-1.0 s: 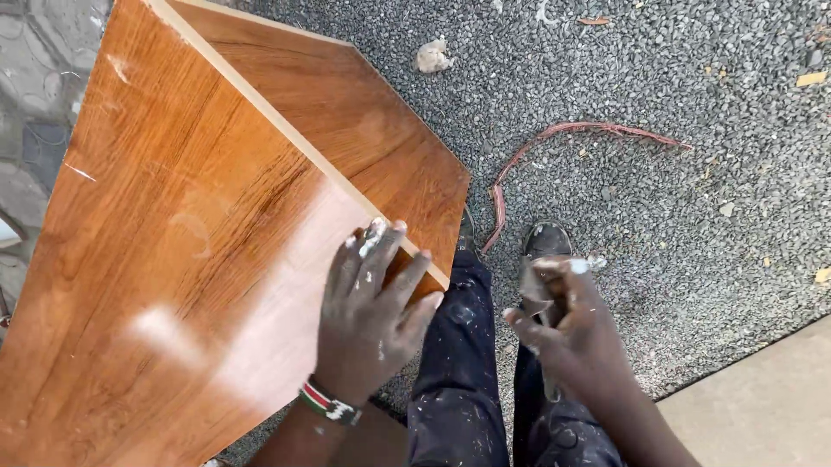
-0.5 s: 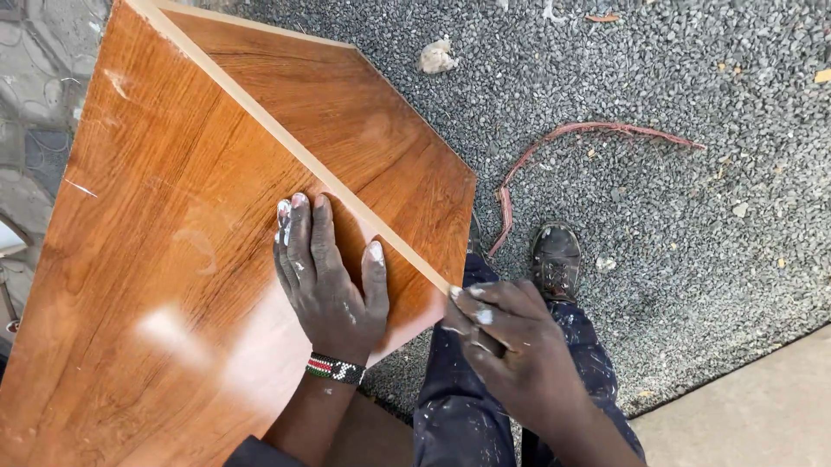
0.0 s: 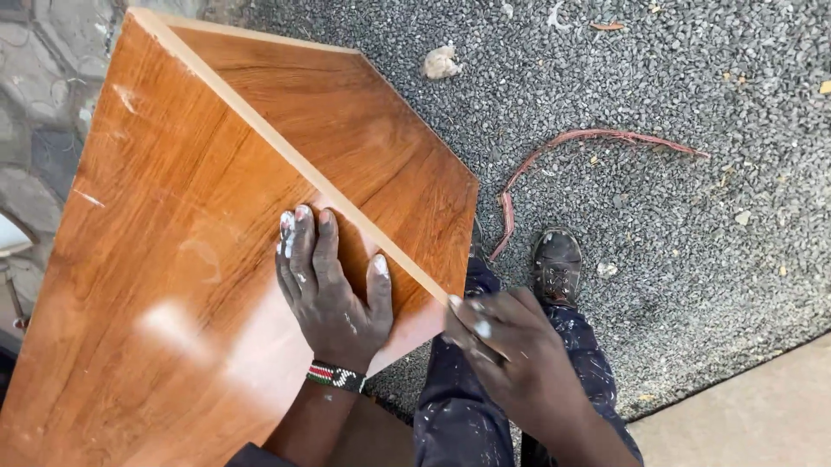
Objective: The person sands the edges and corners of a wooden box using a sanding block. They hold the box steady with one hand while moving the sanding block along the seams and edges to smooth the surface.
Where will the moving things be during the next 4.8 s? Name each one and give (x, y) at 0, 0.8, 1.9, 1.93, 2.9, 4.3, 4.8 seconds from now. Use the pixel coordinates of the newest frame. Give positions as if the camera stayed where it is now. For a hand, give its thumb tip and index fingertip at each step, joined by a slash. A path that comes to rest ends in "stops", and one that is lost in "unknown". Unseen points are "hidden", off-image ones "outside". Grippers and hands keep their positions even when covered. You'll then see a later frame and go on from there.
folded piece of sandpaper: (473, 335) (423, 292) (414, 286) (428, 296) (541, 314) (374, 236) (342, 218)
left hand: (376, 259)/(324, 217) (375, 258)/(323, 217) (366, 256)/(322, 213) (366, 255)/(322, 212) (500, 363)/(488, 387) (325, 209)/(263, 248) (266, 191)/(251, 246)
right hand: (452, 334)/(446, 308) (423, 307)/(417, 285) (400, 289)/(402, 266) (411, 301)/(413, 274) (516, 331)/(531, 279) (345, 232)/(350, 208) (323, 203)/(318, 184)

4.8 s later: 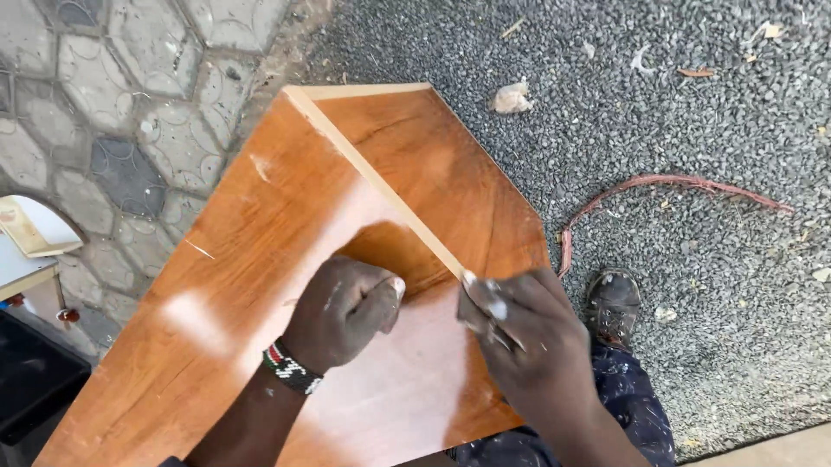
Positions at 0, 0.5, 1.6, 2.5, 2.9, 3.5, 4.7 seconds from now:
folded piece of sandpaper: (483, 319) (395, 208) (407, 231) (689, 435) (696, 447) outside (493, 412)
left hand: (401, 279)/(379, 330) (389, 283)/(377, 323) (384, 280)/(364, 306) outside/(609, 455) (524, 325)/(510, 315) (564, 402)/(563, 376) (516, 322)/(539, 316)
right hand: (462, 300)/(459, 281) (387, 203)/(376, 199) (394, 217)/(398, 210) (652, 432)/(677, 392) (663, 446)/(682, 395) outside/(725, 405) (572, 355)/(567, 327)

